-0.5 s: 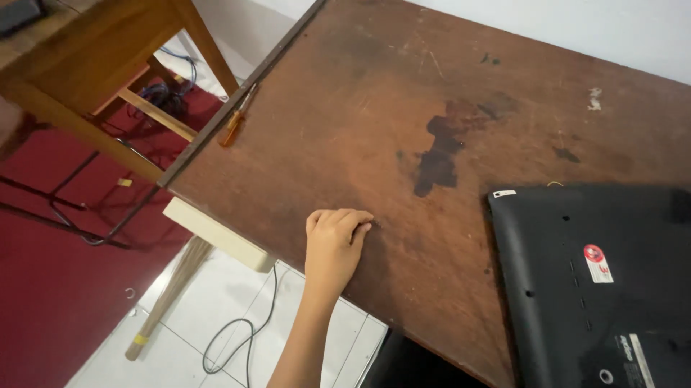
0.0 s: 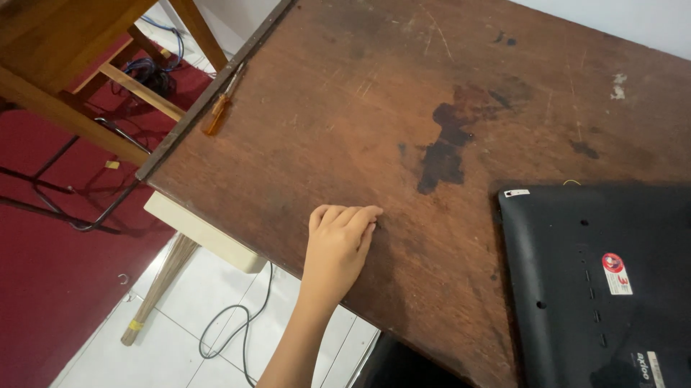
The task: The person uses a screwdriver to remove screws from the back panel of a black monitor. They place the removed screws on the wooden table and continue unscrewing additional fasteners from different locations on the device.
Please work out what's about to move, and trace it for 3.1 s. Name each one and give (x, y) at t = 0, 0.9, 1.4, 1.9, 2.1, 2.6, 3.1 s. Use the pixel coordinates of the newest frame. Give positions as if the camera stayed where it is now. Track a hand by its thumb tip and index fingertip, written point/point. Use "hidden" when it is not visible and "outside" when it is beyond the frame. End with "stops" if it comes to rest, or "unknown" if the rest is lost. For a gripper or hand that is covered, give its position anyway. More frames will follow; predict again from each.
black Axioo monitor: (642, 318) (642, 318) outside outside outside outside outside
left hand: (370, 228)/(378, 216) (349, 222)/(358, 205) (628, 236)/(616, 199) (588, 258)/(583, 221) (564, 296)/(554, 245) (523, 347)/(519, 295) outside
right hand: (580, 375)/(586, 376) outside unknown

